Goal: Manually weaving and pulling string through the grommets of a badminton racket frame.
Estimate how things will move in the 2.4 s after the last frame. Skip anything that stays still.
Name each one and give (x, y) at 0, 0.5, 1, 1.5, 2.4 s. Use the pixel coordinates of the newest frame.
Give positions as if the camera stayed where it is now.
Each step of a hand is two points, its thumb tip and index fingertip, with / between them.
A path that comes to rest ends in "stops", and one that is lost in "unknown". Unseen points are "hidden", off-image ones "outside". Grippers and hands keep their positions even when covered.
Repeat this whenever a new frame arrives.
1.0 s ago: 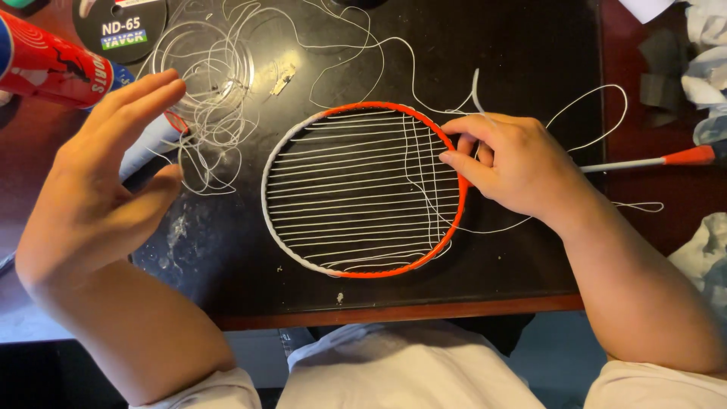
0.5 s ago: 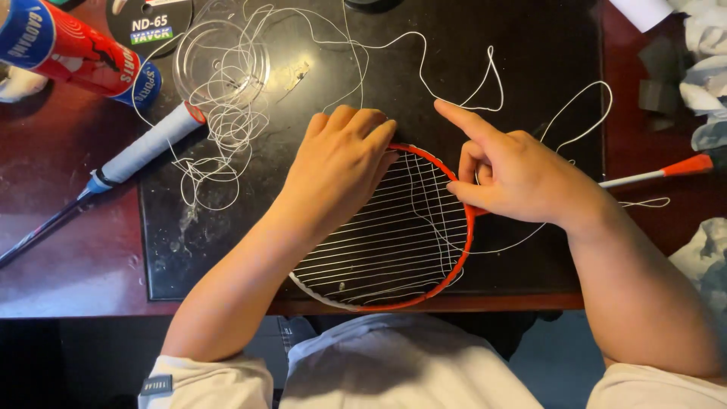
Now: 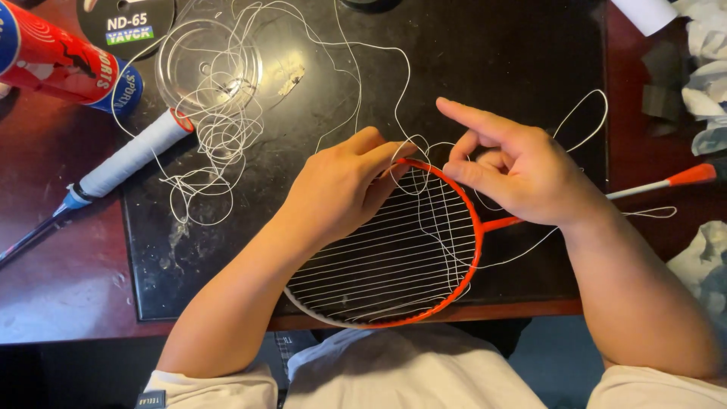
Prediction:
white racket string: (402, 100) (444, 68) (413, 98) (384, 106) (422, 101)
left hand: (396, 178)/(411, 146) (410, 174)/(407, 163) (402, 172)/(410, 135) (405, 180)/(392, 166) (421, 187)/(393, 179)
right hand: (459, 173)/(444, 112) (482, 62)/(486, 62) (430, 202)/(430, 190) (424, 211)/(408, 165) (433, 177)/(431, 173)

